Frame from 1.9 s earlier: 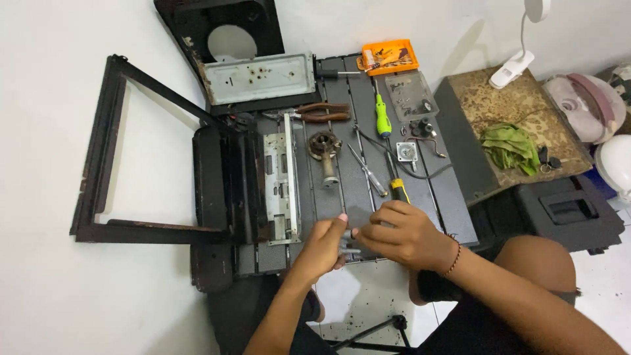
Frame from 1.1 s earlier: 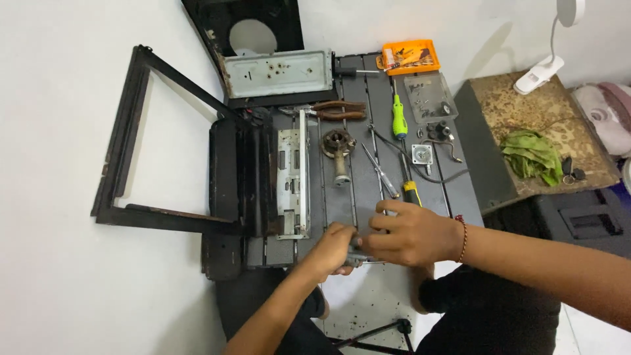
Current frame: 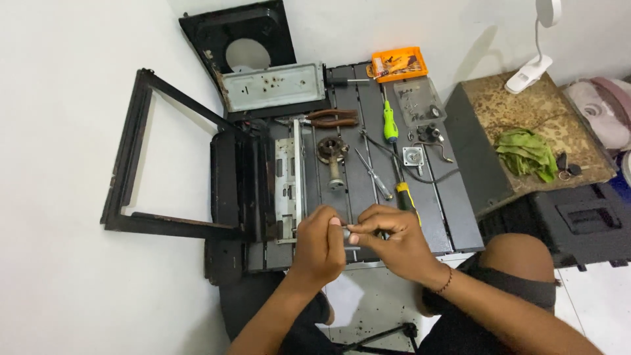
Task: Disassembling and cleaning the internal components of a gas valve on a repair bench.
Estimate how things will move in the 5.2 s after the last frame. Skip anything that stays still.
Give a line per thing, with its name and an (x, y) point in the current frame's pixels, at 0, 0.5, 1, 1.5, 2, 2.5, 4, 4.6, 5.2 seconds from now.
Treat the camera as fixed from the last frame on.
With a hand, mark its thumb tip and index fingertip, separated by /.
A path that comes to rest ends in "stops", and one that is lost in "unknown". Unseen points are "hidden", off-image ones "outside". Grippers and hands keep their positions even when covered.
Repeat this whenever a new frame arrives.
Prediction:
left hand: (332, 219)/(341, 233) (339, 227)/(336, 231) (337, 219)/(337, 225) (359, 228)/(367, 223) (355, 222)/(362, 221) (356, 229)/(362, 229) (350, 231)/(355, 224) (350, 229)/(354, 230) (349, 227)/(352, 228)
right hand: (346, 236)/(349, 236) (349, 239)/(353, 243) (346, 229)/(348, 228) (366, 234)/(364, 226) (361, 231)/(359, 224) (357, 236)/(356, 229) (361, 225)/(355, 226) (365, 226)/(359, 229) (358, 224)/(356, 228)

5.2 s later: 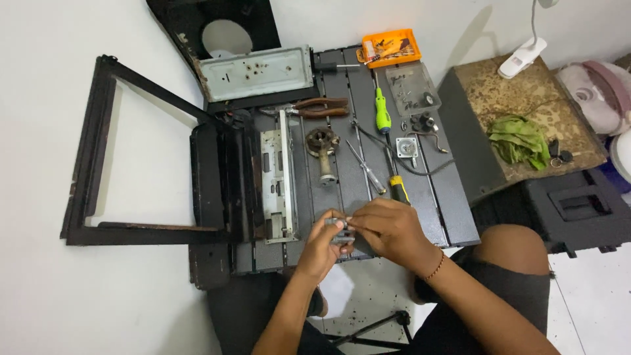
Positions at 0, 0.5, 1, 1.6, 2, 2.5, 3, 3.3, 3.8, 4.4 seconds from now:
left hand: (342, 222)/(344, 223) (343, 224)/(343, 223) (339, 227)/(342, 225) (341, 232)/(345, 231) (351, 234)/(349, 233) stops

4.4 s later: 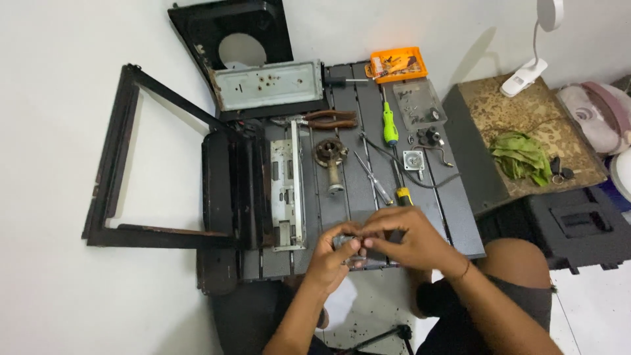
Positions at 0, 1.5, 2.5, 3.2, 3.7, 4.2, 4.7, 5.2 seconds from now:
small grey metal gas valve body: (345, 244) (344, 226) (310, 226) (314, 234) (333, 240) (330, 241) (341, 242) (344, 242)
black screwdriver handle: (335, 82) (343, 192) (309, 201) (321, 208) (337, 213) (333, 212) (343, 213) (409, 199)
silver screwdriver shaft: (357, 81) hidden (429, 210) (363, 220) (381, 224) (376, 223) (400, 225) (466, 188)
left hand: (360, 239)/(360, 235) (357, 225)/(353, 215) (310, 226)/(313, 214) (316, 233)/(320, 228) (351, 250)/(350, 241) (344, 248)/(344, 239) (354, 252)/(356, 240) (364, 249)/(360, 240)
right hand: (359, 240)/(355, 238) (372, 202)/(357, 189) (437, 209)/(441, 216) (375, 230)/(362, 211) (373, 236)/(377, 213) (378, 228)/(386, 224) (375, 224)/(374, 225) (449, 195)/(430, 187)

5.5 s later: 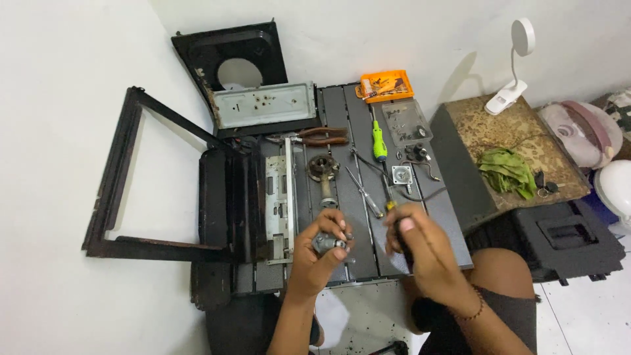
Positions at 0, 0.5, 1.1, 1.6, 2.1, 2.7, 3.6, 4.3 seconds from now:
small grey metal gas valve body: (328, 244) (343, 251) (349, 249) (350, 251) (351, 250) (348, 247) (350, 251) (339, 257)
black screwdriver handle: (404, 242) (396, 242) (393, 234) (392, 234) (392, 236) (394, 232) (400, 233) (404, 261)
silver screwdriver shaft: (421, 206) (381, 221) (375, 215) (376, 216) (373, 222) (377, 219) (377, 215) (363, 258)
left hand: (345, 249)/(341, 242) (367, 259)/(360, 248) (369, 250)/(362, 242) (369, 249)/(359, 246) (363, 253)/(361, 246) (364, 244)/(359, 242) (364, 253)/(365, 250) (354, 260)/(354, 253)
right hand: (403, 221)/(385, 229) (363, 249)/(366, 244) (362, 244)/(372, 244) (363, 243)/(371, 244) (363, 246)/(367, 241) (360, 240)/(378, 238) (371, 247)/(367, 227) (391, 264)/(374, 251)

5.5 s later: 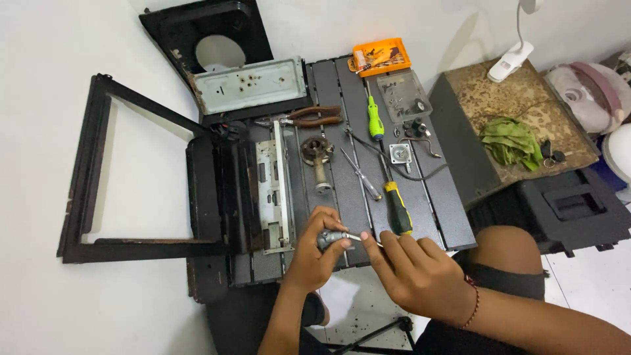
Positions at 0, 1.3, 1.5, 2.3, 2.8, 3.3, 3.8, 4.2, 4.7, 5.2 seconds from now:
black screwdriver handle: hidden (395, 242) (393, 238) (393, 237) (385, 237) (385, 237) (386, 229) (387, 230) stops
right hand: (373, 253)/(364, 234) (390, 247)/(370, 235) (390, 242)/(369, 231) (387, 244)/(368, 228) (382, 243)/(360, 233) (386, 243)/(363, 229) (378, 232)/(363, 228) (378, 234)/(366, 231) (383, 236)/(364, 228) (384, 238)/(367, 231)

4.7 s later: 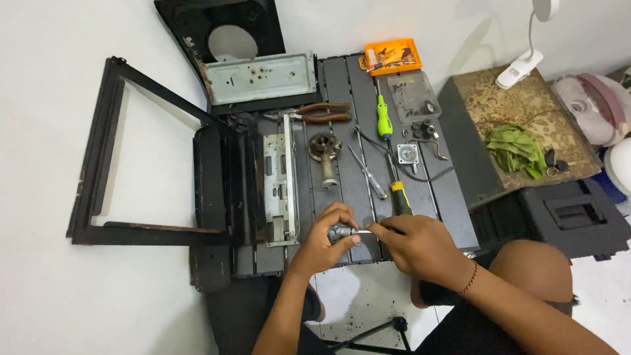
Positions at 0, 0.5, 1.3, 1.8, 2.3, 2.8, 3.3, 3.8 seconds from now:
black screwdriver handle: (393, 231) (394, 233) (390, 247) (387, 258) hidden hidden hidden hidden
silver screwdriver shaft: (364, 232) (364, 233) (358, 231) (360, 250) (367, 252) (364, 246) (375, 235) (378, 235)
left hand: (362, 237)/(355, 229) (361, 237)/(354, 230) (346, 241)/(346, 235) (363, 245)/(357, 238) (366, 248)/(361, 243) (357, 239)/(354, 232) (361, 229)/(358, 223) (349, 235)/(354, 223)
right hand: (387, 235)/(369, 227) (389, 237)/(371, 230) (376, 239)/(362, 228) (358, 250)/(350, 241) (370, 244)/(362, 241) (370, 233)/(359, 230) (372, 225)/(364, 223) (375, 226)/(365, 223)

